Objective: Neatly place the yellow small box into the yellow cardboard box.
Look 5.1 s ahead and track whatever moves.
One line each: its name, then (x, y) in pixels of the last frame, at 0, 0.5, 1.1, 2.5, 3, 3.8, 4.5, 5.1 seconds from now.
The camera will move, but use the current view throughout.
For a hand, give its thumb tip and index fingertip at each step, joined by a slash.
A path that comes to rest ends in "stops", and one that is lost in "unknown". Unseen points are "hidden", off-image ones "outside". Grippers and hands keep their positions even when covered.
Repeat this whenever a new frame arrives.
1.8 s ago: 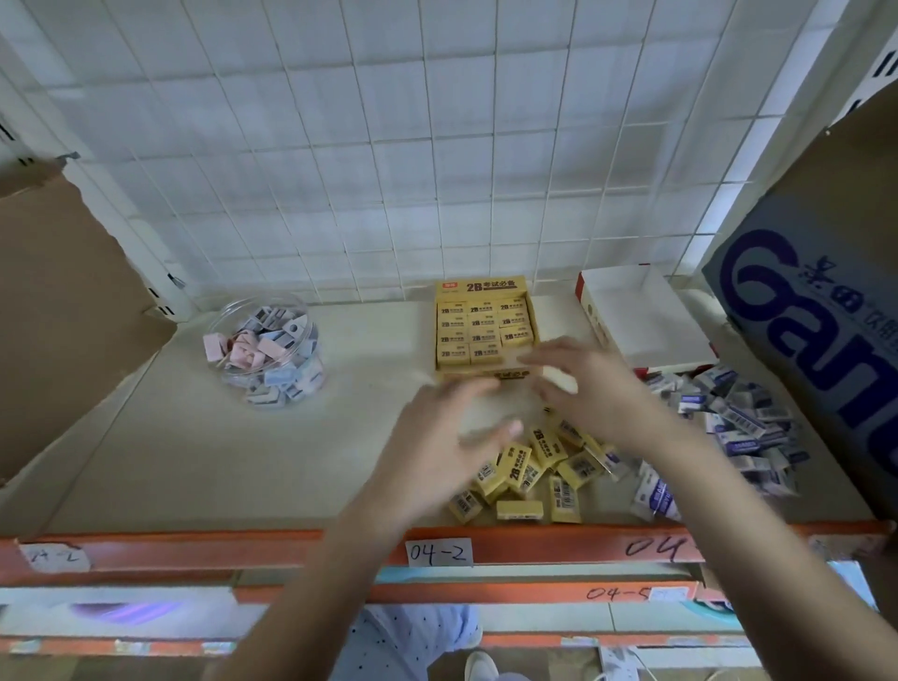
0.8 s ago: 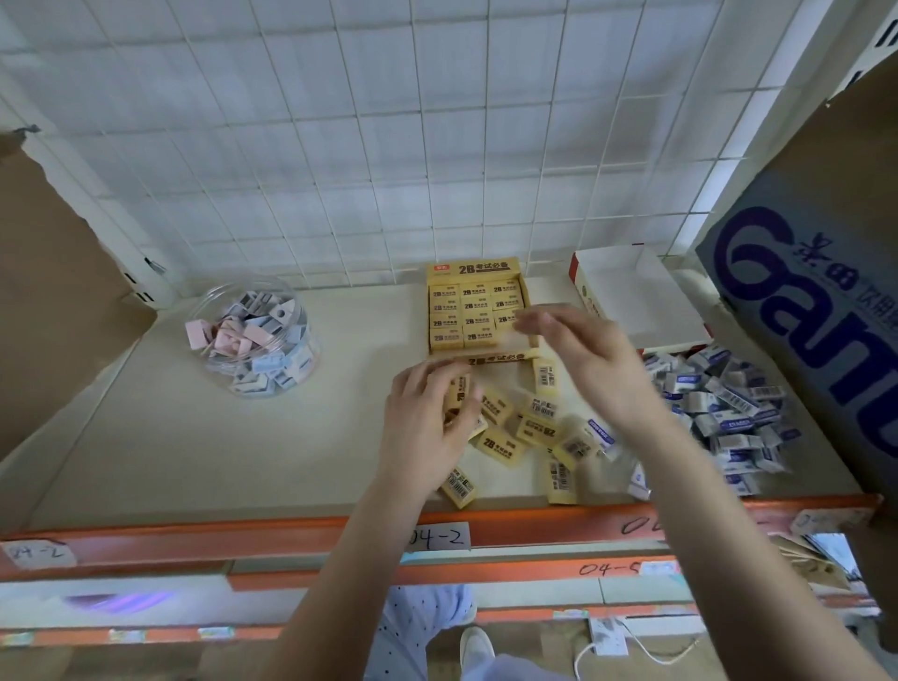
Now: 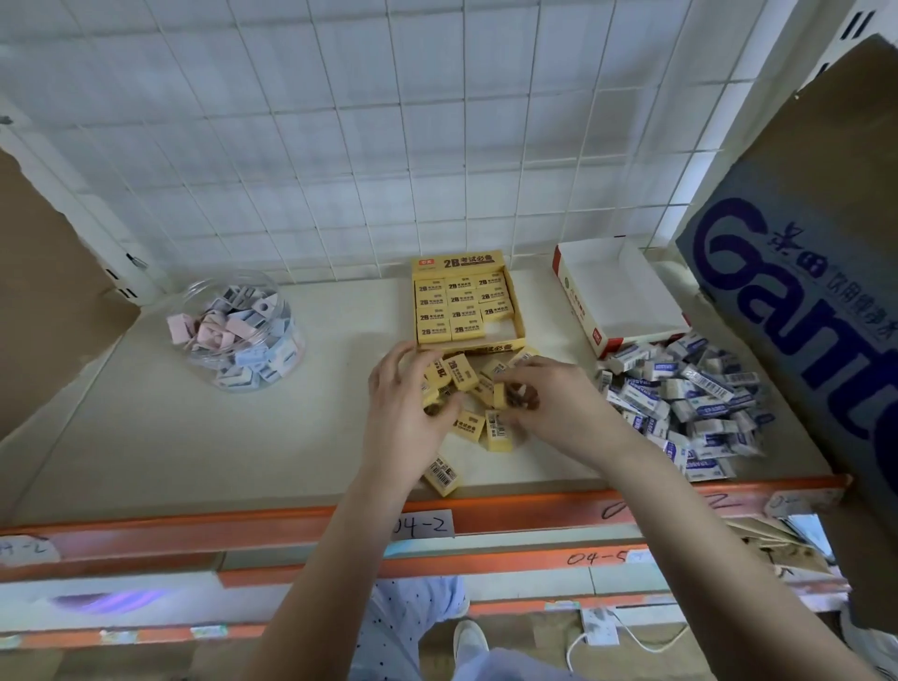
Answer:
small yellow 2B eraser box: hidden (430, 382) (436, 375) (450, 369) (459, 390) (415, 360) (430, 310) (434, 333)
small yellow 2B eraser box: hidden hidden hidden hidden hidden (478, 370) (503, 304) (503, 310)
left hand: (465, 396)/(441, 351) (455, 395)/(438, 345) (450, 391)/(433, 350) (440, 379)/(431, 341) (470, 401)/(464, 348) (429, 376)/(410, 354) (442, 325)/(439, 292) (439, 342)/(442, 323)
right hand: (504, 411)/(488, 370) (471, 398)/(469, 344) (469, 377)/(472, 347) (474, 371)/(459, 354) (470, 367)/(465, 333) (486, 358)/(476, 339) (499, 313)/(495, 290) (496, 325)/(497, 318)

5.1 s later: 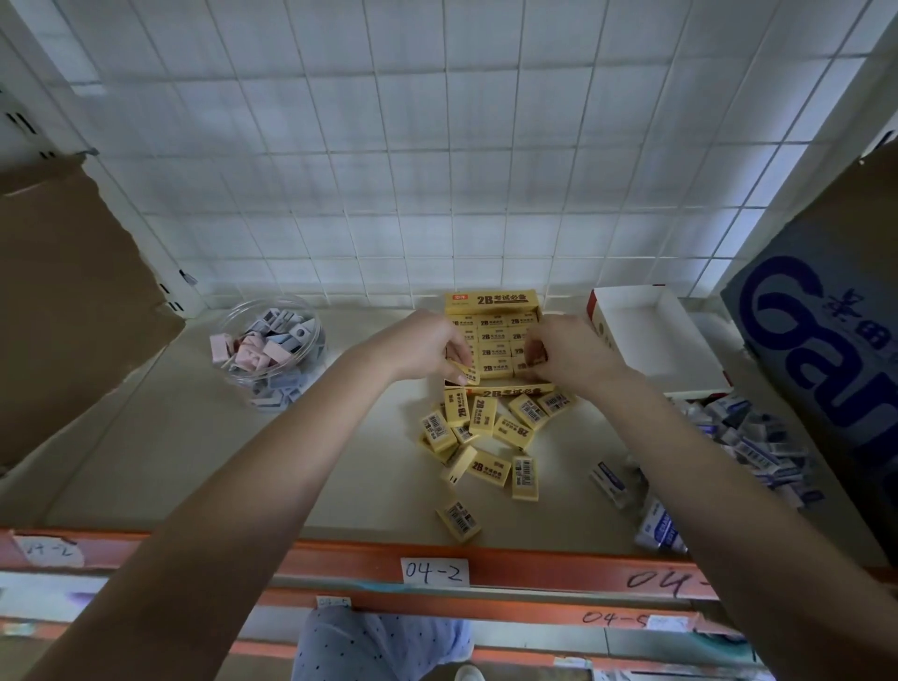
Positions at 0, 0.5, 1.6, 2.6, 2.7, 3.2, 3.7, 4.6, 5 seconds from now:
small yellow 2B eraser box: (484, 414) (484, 414) (459, 406) (444, 420) (442, 418) (439, 415) (455, 420) (501, 372) (498, 378)
small yellow 2B eraser box: hidden hidden (489, 416) (491, 418) (491, 418) (492, 418) (492, 417) (533, 371) (530, 377)
left hand: (468, 380)/(472, 360) (467, 382)/(466, 361) (469, 423)/(453, 387) (454, 438)/(460, 398) (457, 435)/(456, 400) (455, 415)/(445, 393) (442, 429)/(460, 390) (502, 383)/(504, 359) (497, 372)/(500, 368)
right hand: (526, 366)/(528, 360) (537, 358)/(521, 350) (477, 431)/(468, 393) (497, 431)/(480, 378) (501, 431)/(479, 382) (492, 431)/(481, 393) (494, 431)/(482, 403) (538, 371)/(526, 358) (544, 368)/(528, 370)

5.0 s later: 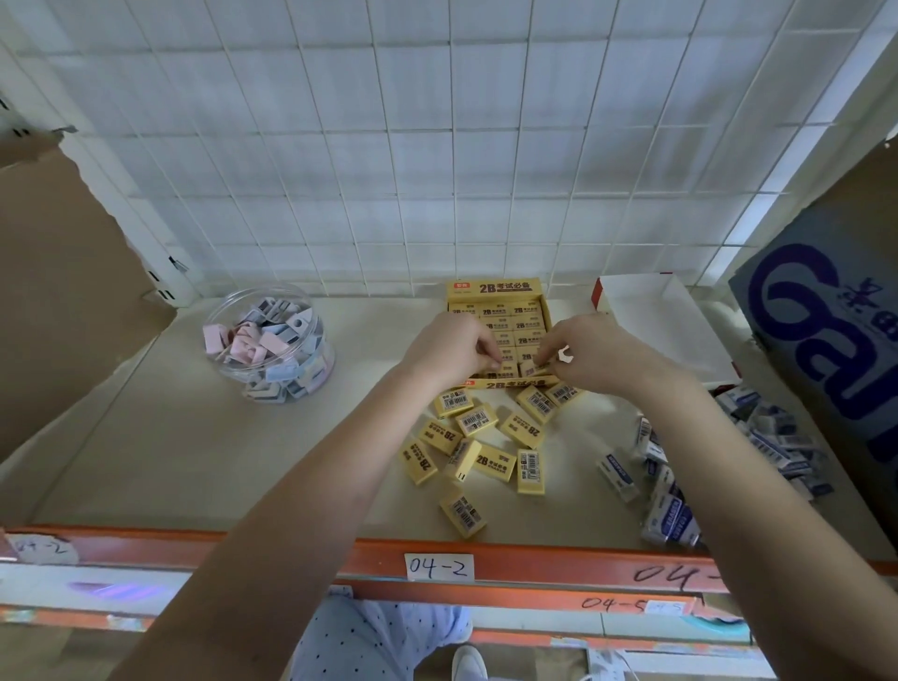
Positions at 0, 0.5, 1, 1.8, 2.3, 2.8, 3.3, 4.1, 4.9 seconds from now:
small yellow 2B eraser box: (452, 403) (452, 403) (452, 403) (456, 412) (453, 403) (447, 406) (446, 404) (406, 399) (408, 399)
left hand: (500, 363)/(503, 359) (498, 366)/(500, 359) (433, 379)/(443, 366) (432, 406)/(437, 402) (457, 414)/(446, 387) (406, 388)/(425, 378) (453, 409)/(446, 380) (415, 404)/(411, 381) (422, 410)/(425, 380)
right hand: (549, 359)/(531, 361) (556, 359)/(540, 370) (530, 369)/(493, 372) (490, 416)/(477, 404) (490, 416)/(481, 405) (484, 427)/(472, 402) (489, 419)/(473, 393) (489, 403)/(468, 386) (457, 409)/(449, 384)

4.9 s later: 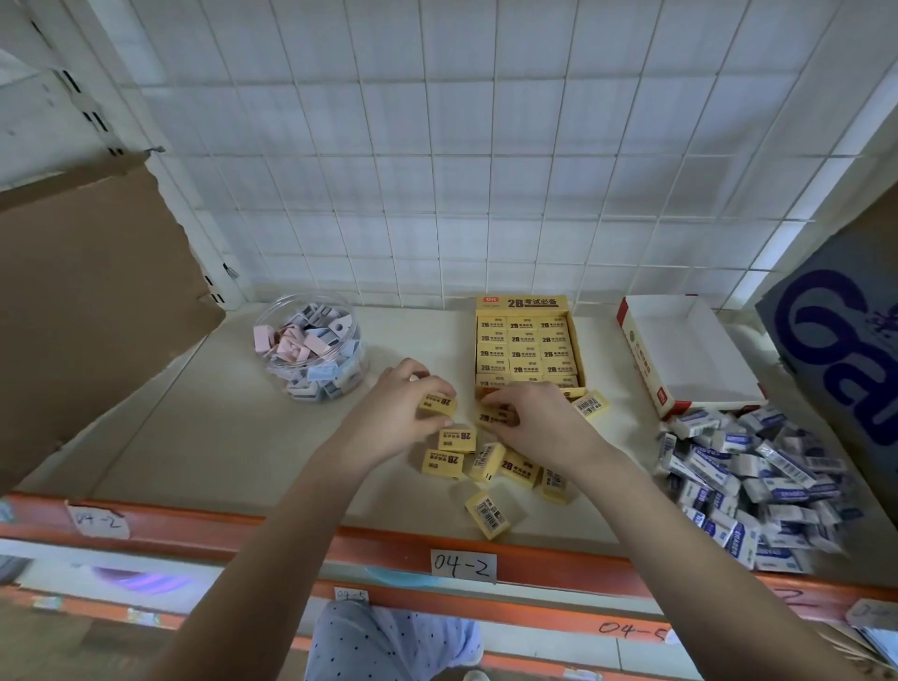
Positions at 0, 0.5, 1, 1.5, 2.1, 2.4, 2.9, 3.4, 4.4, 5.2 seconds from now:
small yellow 2B eraser box: (438, 403) (437, 400) (448, 370) (497, 325) (494, 317) stops
small yellow 2B eraser box: (495, 413) (497, 415) (507, 415) (560, 338) (534, 319) (527, 320) stops
small yellow 2B eraser box: (560, 415) (560, 415) (560, 415) (560, 415) (560, 415) (560, 415) (560, 415) (563, 416) (523, 416) (527, 414)
small yellow 2B eraser box: (589, 406) (589, 406) (589, 406) (589, 406) (589, 406) (589, 406) (589, 406) (588, 410) (568, 414) (565, 422)
left hand: (450, 415)/(454, 387) (459, 409)/(443, 366) (450, 387)/(459, 355) (494, 337)/(507, 315) (488, 325)/(493, 306) (490, 326)/(486, 307) (512, 341)/(519, 317) (553, 418)/(571, 400) (520, 414)/(536, 403) (534, 416)/(537, 390)
right hand: (484, 415)/(477, 391) (487, 416)/(478, 390) (503, 422)/(490, 397) (567, 347)/(553, 332) (548, 322)/(540, 315) (542, 320)/(533, 320) (601, 337)/(586, 314) (593, 416)/(588, 394) (550, 413)/(539, 391) (572, 433)/(578, 403)

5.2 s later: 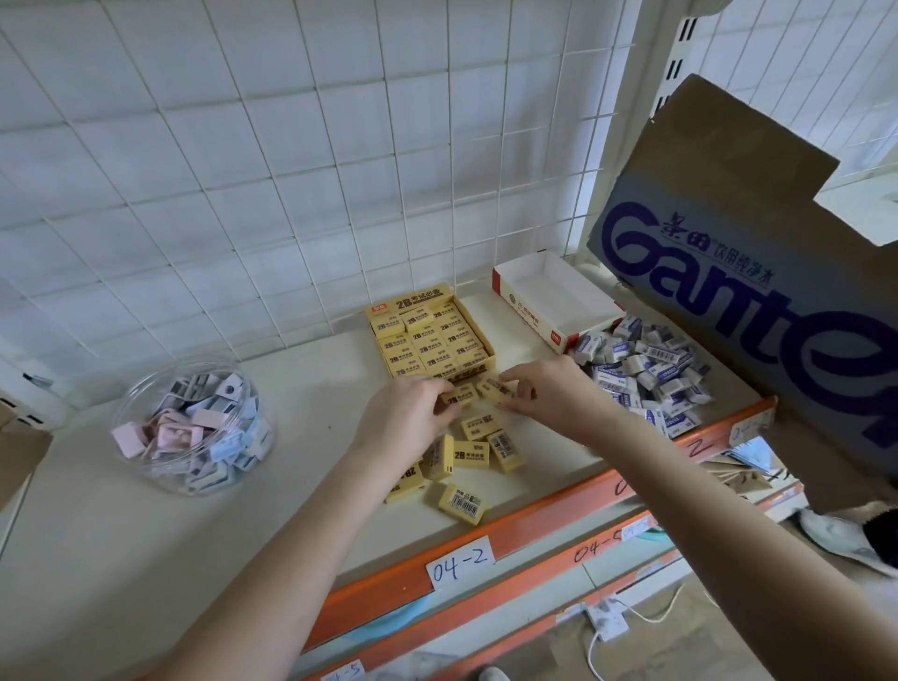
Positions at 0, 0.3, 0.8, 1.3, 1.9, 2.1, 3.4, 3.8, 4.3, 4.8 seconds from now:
small yellow 2B eraser box: (459, 397) (458, 400) (407, 363) (403, 345) (394, 338) (394, 338) (384, 341) stops
small yellow 2B eraser box: (492, 390) (495, 392) (489, 378) (444, 308) (425, 312) (427, 313) (442, 307) stops
small yellow 2B eraser box: (407, 483) (407, 483) (407, 483) (407, 483) (407, 483) (407, 483) (402, 476) (386, 466) (371, 461) (368, 453)
small yellow 2B eraser box: (404, 453) (404, 453) (404, 453) (404, 453) (404, 453) (404, 453) (405, 450) (409, 433) (409, 439) (410, 426)
left hand: (465, 397)/(457, 373) (471, 402)/(458, 374) (416, 376)/(413, 347) (407, 348)/(397, 327) (386, 339)/(382, 327) (382, 343)/(380, 325) (406, 489)/(391, 426) (389, 479)/(384, 451) (382, 471)/(378, 428) (353, 465)/(364, 417)
right hand: (502, 397)/(495, 371) (523, 381)/(476, 384) (493, 385)/(486, 367) (449, 302)/(444, 294) (421, 313)/(425, 311) (422, 312)/(422, 311) (407, 454)/(412, 434) (405, 427)/(413, 407) (429, 417)/(389, 418) (423, 423)/(414, 412)

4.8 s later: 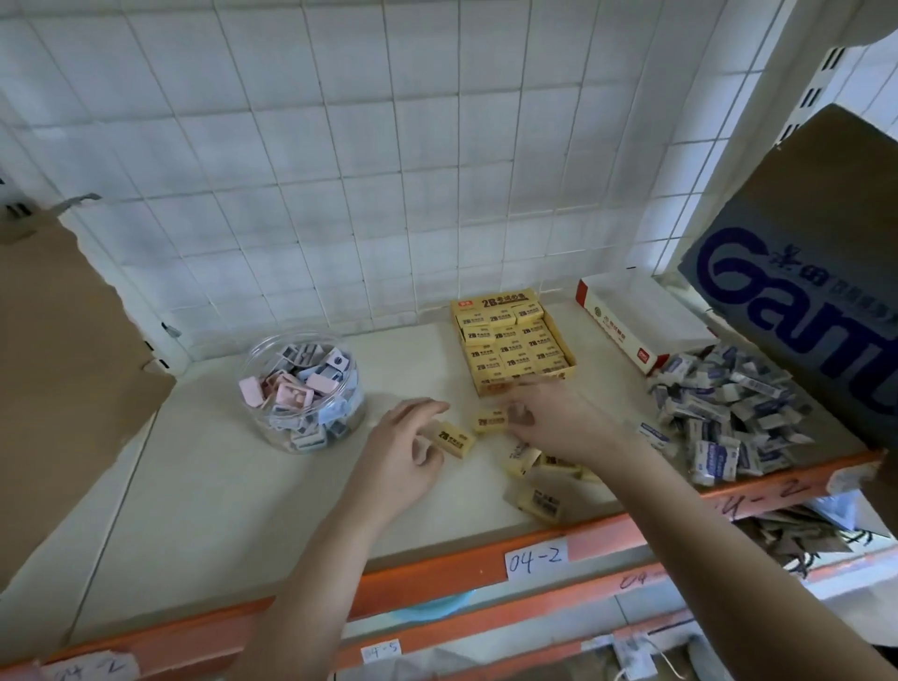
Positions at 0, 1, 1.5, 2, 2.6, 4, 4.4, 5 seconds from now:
small yellow 2B eraser box: (452, 440) (506, 333) stops
small yellow 2B eraser box: (491, 420) (536, 332) (535, 326) stops
small yellow 2B eraser box: (523, 458) (523, 458) (523, 458) (523, 458) (523, 458) (501, 430) (500, 427) (483, 395)
small yellow 2B eraser box: (563, 432) (563, 432) (563, 432) (563, 432) (563, 432) (561, 422) (554, 423) (545, 415)
left hand: (436, 448)/(451, 405) (512, 339)/(508, 318) (493, 333)/(489, 321) (481, 332)/(469, 320) (496, 354)/(486, 324) (498, 425)/(502, 417) (504, 442)/(502, 404) (484, 411)/(484, 383)
right hand: (505, 419)/(495, 408) (544, 327)/(530, 315) (533, 326)/(534, 319) (542, 321)/(540, 321) (553, 352)/(535, 330) (551, 420)/(553, 398) (571, 420)/(561, 391) (550, 411)/(533, 394)

